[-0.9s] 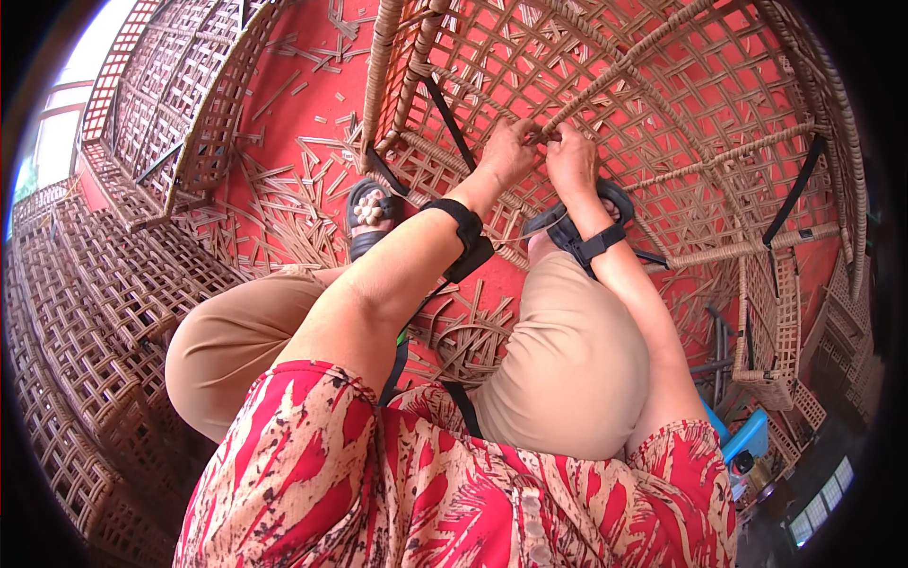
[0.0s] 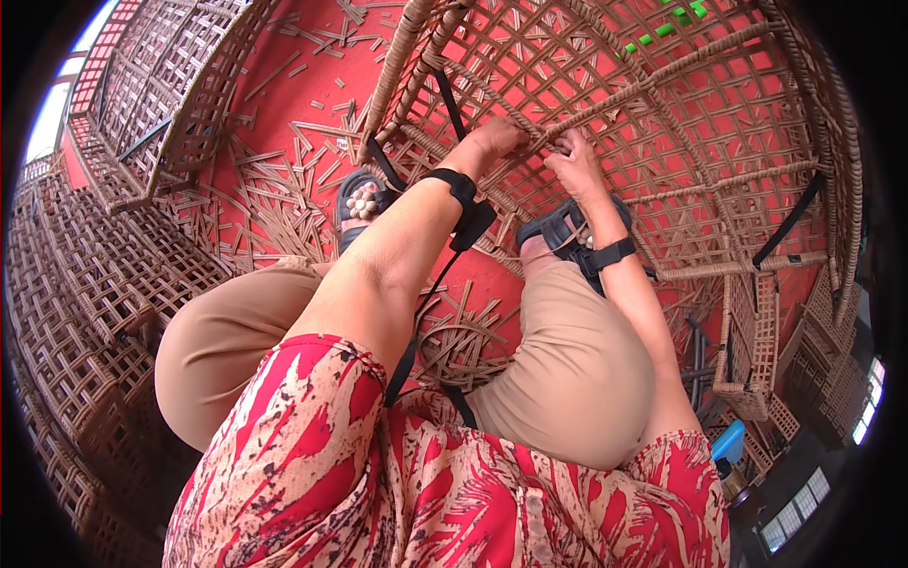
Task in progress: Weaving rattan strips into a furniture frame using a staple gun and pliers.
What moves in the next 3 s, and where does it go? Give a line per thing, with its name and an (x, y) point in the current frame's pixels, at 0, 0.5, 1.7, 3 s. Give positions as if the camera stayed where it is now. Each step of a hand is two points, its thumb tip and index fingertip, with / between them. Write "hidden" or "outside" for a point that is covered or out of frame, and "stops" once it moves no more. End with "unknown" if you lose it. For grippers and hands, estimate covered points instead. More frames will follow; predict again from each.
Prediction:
long tan rattan strip: (504, 169) (537, 150) (544, 153) (552, 238)
left hand: (529, 138)/(537, 139) (528, 140)/(529, 138) (542, 166)/(530, 153) (524, 151)/(522, 145)
right hand: (546, 155)/(549, 128) (539, 158)/(553, 135) (557, 141)/(557, 128) (543, 157)/(535, 162)

